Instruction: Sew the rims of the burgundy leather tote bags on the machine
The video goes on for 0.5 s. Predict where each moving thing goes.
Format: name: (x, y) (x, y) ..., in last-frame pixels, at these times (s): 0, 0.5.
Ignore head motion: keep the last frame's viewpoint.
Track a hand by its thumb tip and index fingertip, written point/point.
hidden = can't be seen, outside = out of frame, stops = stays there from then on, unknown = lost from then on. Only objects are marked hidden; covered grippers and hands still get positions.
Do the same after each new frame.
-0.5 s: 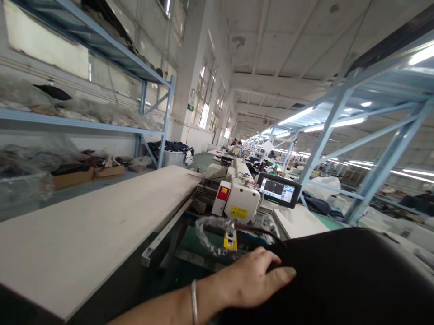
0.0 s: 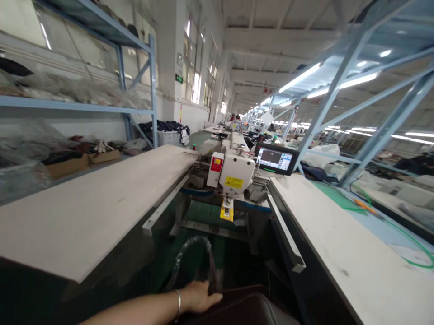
burgundy leather tote bag: (241, 310) (204, 283)
left hand: (227, 287)/(214, 287) (221, 219)/(200, 226)

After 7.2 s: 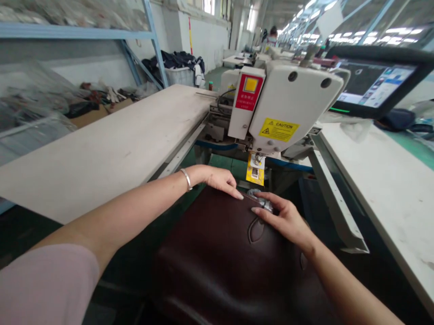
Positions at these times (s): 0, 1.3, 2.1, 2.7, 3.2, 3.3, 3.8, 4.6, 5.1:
burgundy leather tote bag: (237, 257) (262, 207) (262, 204) (262, 205) (263, 206) (263, 206) (263, 208) (264, 210) (265, 212)
left hand: (240, 200)/(230, 199) (245, 165)/(247, 154) (245, 166)/(248, 157) (248, 169)/(248, 156) (249, 168)/(248, 157) (249, 168)/(248, 157) (251, 170)/(248, 157) (253, 171)/(249, 158) (259, 170)/(256, 158)
right hand: (256, 209)/(256, 196) (280, 164)/(287, 173) (280, 164)/(284, 173) (279, 163)/(284, 171) (280, 164)/(285, 174) (280, 164)/(285, 174) (280, 164)/(285, 174) (281, 166)/(281, 168) (284, 165)/(284, 166)

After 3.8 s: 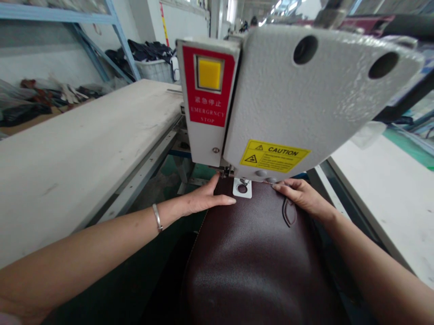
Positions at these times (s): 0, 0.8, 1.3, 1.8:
left hand: (236, 201)/(233, 175) (239, 204)/(234, 177) (247, 202)/(243, 178) (241, 199)/(237, 181)
right hand: (274, 186)/(280, 195) (276, 189)/(275, 187) (279, 186)/(278, 183) (274, 185)/(272, 176)

